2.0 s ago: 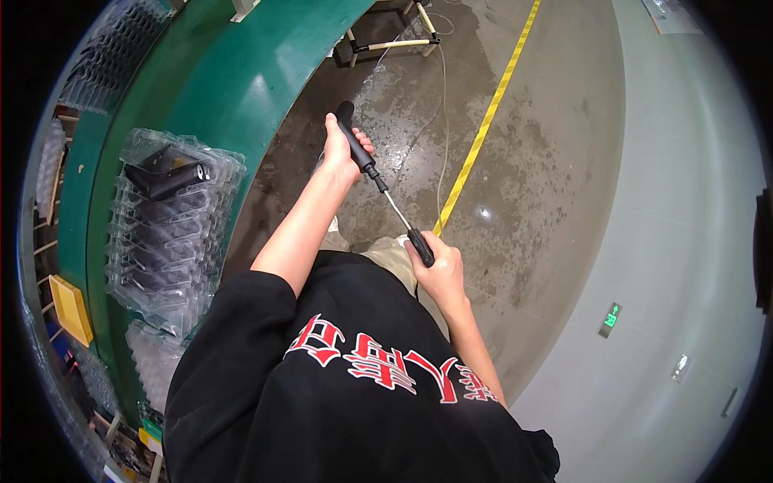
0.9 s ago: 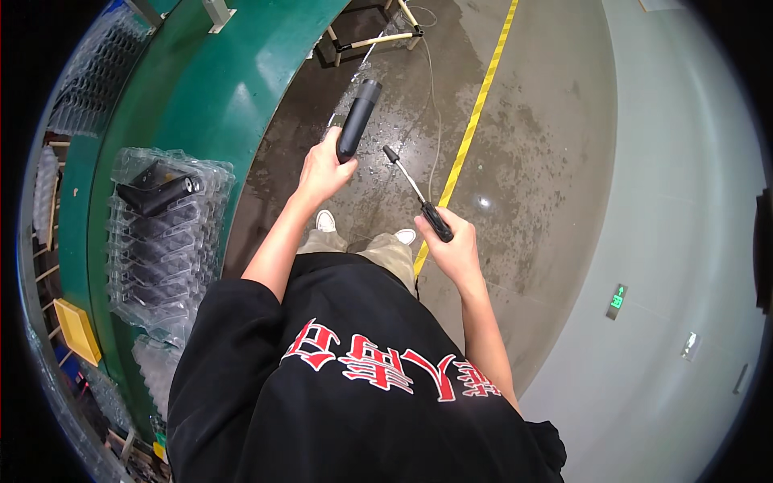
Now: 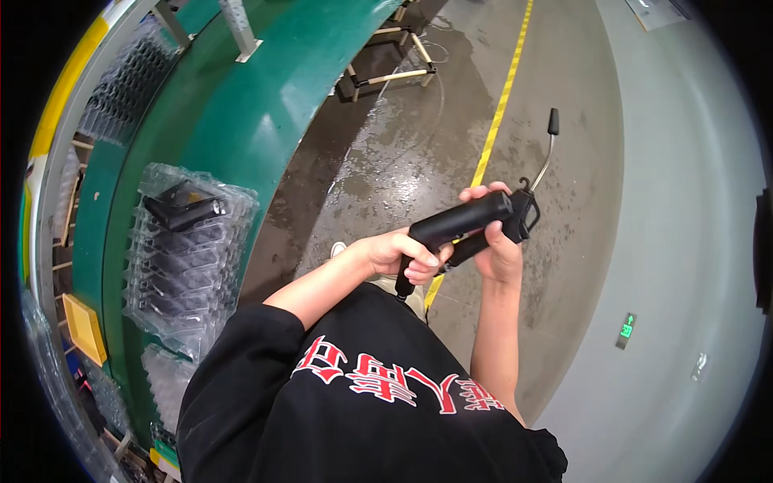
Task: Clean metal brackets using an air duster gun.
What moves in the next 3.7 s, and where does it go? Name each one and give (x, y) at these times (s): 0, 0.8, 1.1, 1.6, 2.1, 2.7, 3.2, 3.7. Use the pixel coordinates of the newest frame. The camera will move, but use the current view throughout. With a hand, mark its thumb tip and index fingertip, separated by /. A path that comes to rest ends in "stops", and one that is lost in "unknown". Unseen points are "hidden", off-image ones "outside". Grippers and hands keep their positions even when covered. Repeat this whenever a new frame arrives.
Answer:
black air duster gun: (521, 214) (534, 212) (505, 215) (447, 255) (441, 263) stops
black angled bracket: (444, 226) (458, 216) (437, 216) (375, 173) (368, 176) (368, 175) (357, 170) (378, 171)
left hand: (434, 262)/(437, 260) (436, 237)/(442, 227) (417, 217)/(422, 207) (383, 151)/(382, 156) (368, 150)/(367, 159) (366, 151)/(365, 158) (355, 148)/(356, 157) (385, 189)/(377, 180)
right hand: (493, 222)/(490, 184) (511, 205)/(506, 187) (483, 201)/(480, 196) (439, 262)/(437, 246) (428, 271)/(434, 250) (427, 267)/(434, 252) (429, 263)/(435, 247) (428, 264)/(436, 243)

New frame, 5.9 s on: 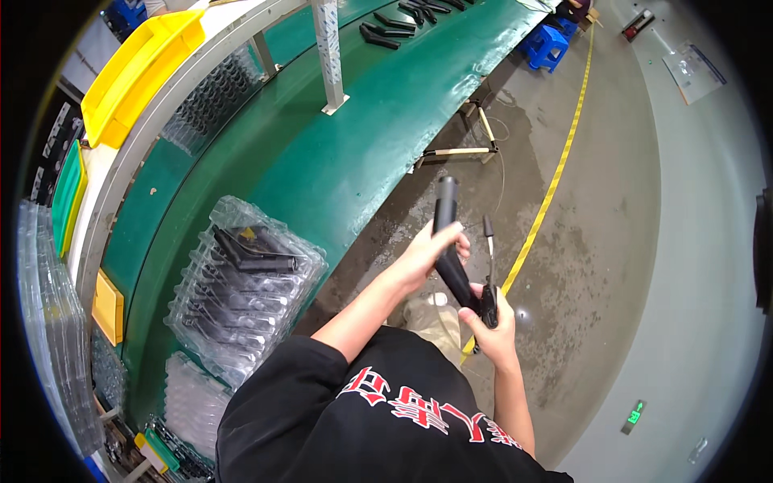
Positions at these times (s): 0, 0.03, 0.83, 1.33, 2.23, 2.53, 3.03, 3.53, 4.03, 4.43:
black air duster gun: (489, 302) (492, 294) (531, 222) (514, 210) (536, 251) (546, 274) (560, 303) (555, 297) (577, 275) (588, 310)
black angled bracket: (447, 251) (450, 243) (375, 61) (371, 41) stops
black angled bracket: (249, 258) (249, 258) hidden hidden (256, 256) (253, 249) (246, 246) (198, 240) (540, 244) (587, 270)
left hand: (455, 231)/(458, 233) (460, 233)/(460, 233) (372, 60)/(368, 69) (377, 75)/(367, 67) (247, 253)/(247, 264) (249, 250)/(248, 260) (241, 247)/(237, 252) (206, 241)/(192, 236) (516, 236)/(537, 227) (576, 263)/(573, 251)
right hand: (459, 312)/(469, 289) (462, 305)/(472, 282) (524, 227)/(527, 223) (509, 214)/(510, 212) (526, 258)/(527, 255) (536, 281)/(539, 277) (549, 309)/(551, 305) (547, 299)/(549, 294) (571, 274)/(562, 265) (580, 310)/(581, 295)

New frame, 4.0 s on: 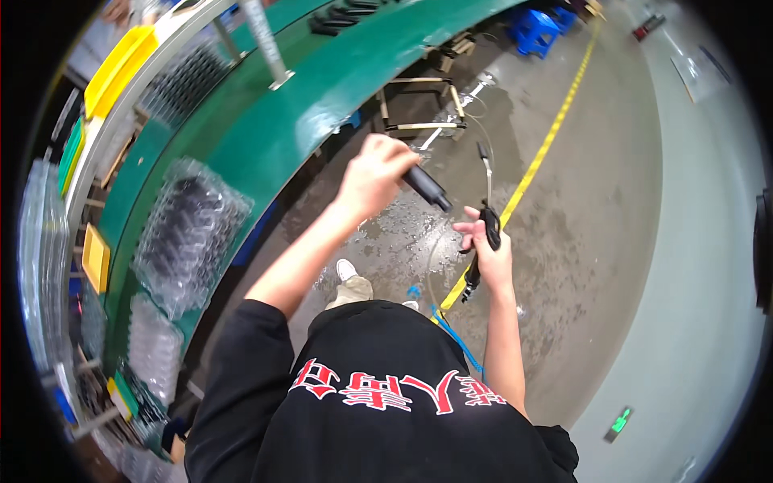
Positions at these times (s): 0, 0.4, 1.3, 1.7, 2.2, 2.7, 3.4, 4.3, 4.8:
black air duster gun: (489, 226) (513, 275) (494, 332) (492, 330) (487, 329) (488, 330) (498, 312) (477, 337) (473, 333)
black angled bracket: (418, 180) (522, 228) (503, 227) (494, 236) (486, 234) (481, 231) (508, 258) (474, 231) (468, 231)
left hand: (396, 174)/(415, 161) (489, 213)/(484, 199) (491, 187)/(486, 200) (482, 193)/(478, 208) (454, 186)/(468, 211) (450, 188)/(465, 212) (484, 224)/(483, 252) (447, 189)/(460, 210) (439, 189)/(451, 210)
right hand: (476, 223)/(471, 215) (497, 272)/(504, 255) (485, 334)/(494, 322) (486, 332)/(491, 323) (481, 335)/(485, 340) (483, 335)/(486, 341) (492, 319)/(493, 328) (470, 341)/(475, 347) (469, 337)/(474, 345)

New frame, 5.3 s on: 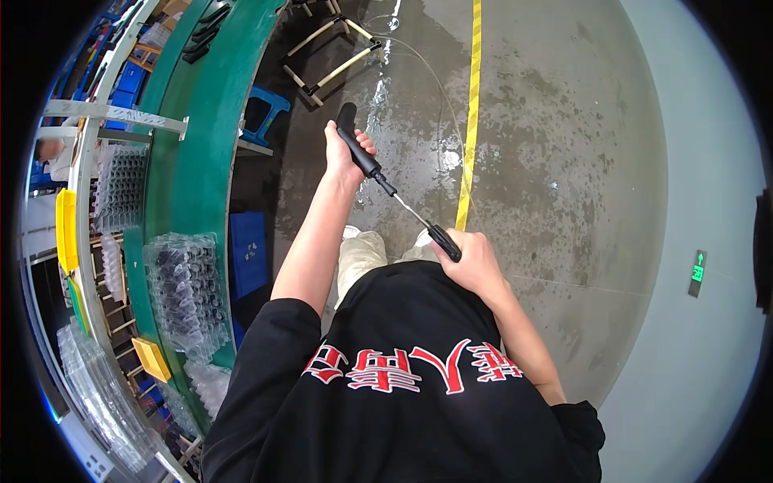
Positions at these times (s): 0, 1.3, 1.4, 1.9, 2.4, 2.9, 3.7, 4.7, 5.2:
black air duster gun: (442, 240) (443, 238) (443, 239) (481, 205) (552, 182) (550, 179) (521, 165) (446, 228) (443, 227)
black angled bracket: (354, 140) (351, 142) (351, 142) (364, 145) (456, 211) (476, 195) (447, 153) (351, 148) (348, 148)
right hand: (439, 250)/(451, 256) (443, 248)/(448, 250) (443, 249)/(448, 250) (458, 212)/(457, 204) (521, 190)/(511, 145) (532, 178)/(523, 146) (492, 166)/(497, 148) (435, 234)/(437, 212) (431, 234)/(433, 213)

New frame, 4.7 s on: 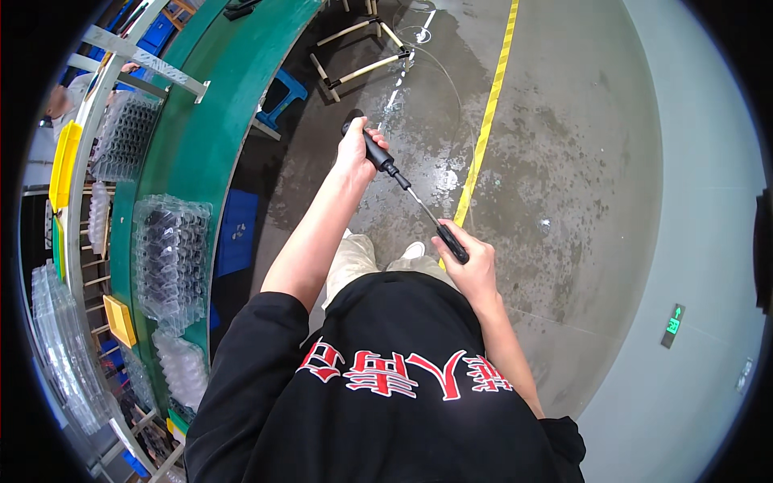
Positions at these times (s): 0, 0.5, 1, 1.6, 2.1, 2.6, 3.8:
black air duster gun: (451, 242) (448, 241) (447, 243) (456, 230) (474, 229) (482, 237) (465, 222)
black angled bracket: (371, 147) (368, 147) (371, 141) (381, 143) (380, 148) (369, 156) (366, 166)
left hand: (364, 118)/(367, 127) (358, 118)/(362, 128) (354, 120)/(378, 134) (376, 134)/(389, 143) (391, 169)/(387, 154) (378, 172)/(372, 163) (379, 174)/(371, 167)
right hand: (439, 245)/(445, 225) (435, 245)/(441, 225) (434, 249)/(440, 226) (441, 235)/(449, 217) (460, 234)/(467, 214) (468, 242)/(474, 221) (451, 232)/(457, 220)

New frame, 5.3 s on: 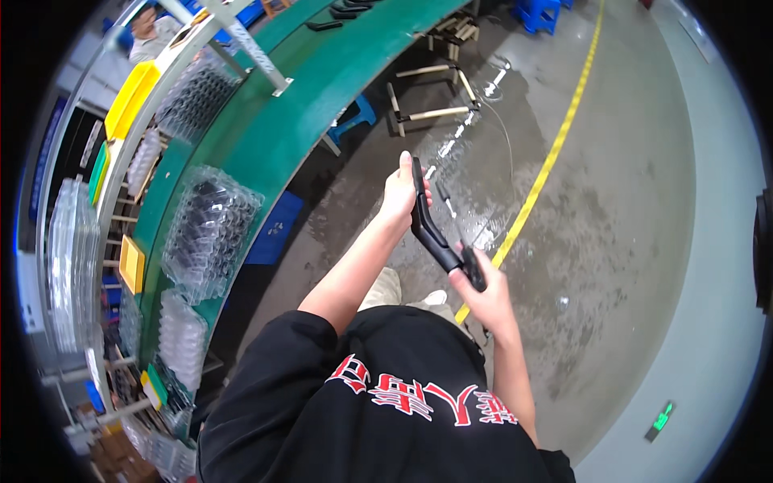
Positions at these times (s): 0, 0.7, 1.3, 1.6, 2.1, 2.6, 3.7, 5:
black air duster gun: (471, 266) (467, 180) (484, 197) (463, 182) (473, 181) (451, 197) (482, 330) (544, 315)
black angled bracket: (423, 219) (331, 98) (311, 47) (315, 35) (315, 35) (315, 35) hidden hidden
clear plastic tray: (209, 232) (209, 232) (209, 232) (209, 232) (209, 232) (224, 238) (336, 97) (644, 112)
left hand: (403, 153)/(425, 175) (338, 100)/(341, 104) (318, 51)/(319, 57) (326, 60)/(323, 63) (280, 159)/(276, 154) (189, 277)/(183, 293) (275, 105)/(283, 97) (624, 113)/(629, 108)
right hand: (456, 271)/(460, 253) (454, 181)/(452, 181) (470, 193)/(464, 208) (451, 179)/(451, 188) (463, 182)/(466, 194) (441, 200)/(445, 208) (474, 325)/(475, 325) (535, 307)/(525, 321)

